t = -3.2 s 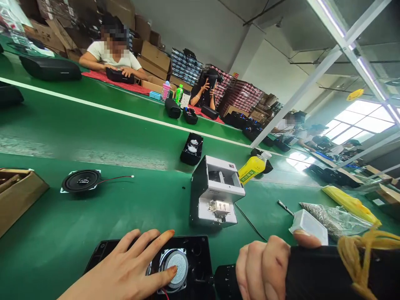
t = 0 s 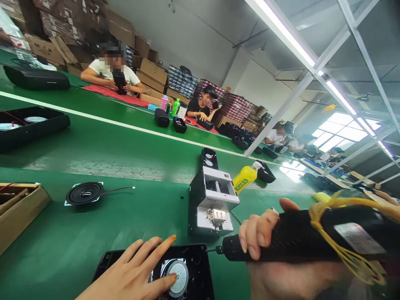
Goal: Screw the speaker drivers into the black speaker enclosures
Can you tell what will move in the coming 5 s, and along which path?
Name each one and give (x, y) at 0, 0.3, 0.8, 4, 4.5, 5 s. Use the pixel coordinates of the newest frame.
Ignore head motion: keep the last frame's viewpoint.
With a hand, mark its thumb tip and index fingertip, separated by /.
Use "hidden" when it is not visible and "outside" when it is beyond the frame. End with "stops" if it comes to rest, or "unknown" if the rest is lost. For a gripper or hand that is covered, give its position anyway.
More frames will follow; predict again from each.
black electric screwdriver with yellow cord: (300, 236) (291, 276) (239, 279) (262, 199) (268, 207) (312, 278)
left hand: (136, 286)/(174, 276) outside/(173, 277) outside/(177, 277) unknown
right hand: (377, 268)/(284, 204) (314, 286)/(266, 284) (219, 254)/outside (290, 201)/(259, 178) (299, 214)/(261, 185) outside/(272, 226)

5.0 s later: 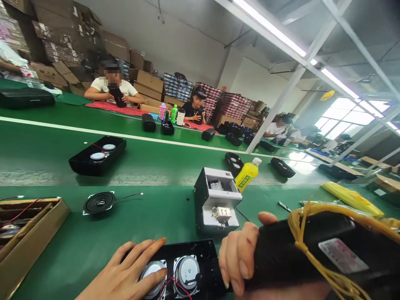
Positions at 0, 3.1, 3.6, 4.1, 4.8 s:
black electric screwdriver with yellow cord: (297, 253) (267, 193) (266, 199) (275, 232) (171, 264)
right hand: (338, 268)/(263, 214) (292, 197)/(257, 181) (295, 203)/(257, 180) (332, 235)/(266, 196) (165, 263)/(147, 296)

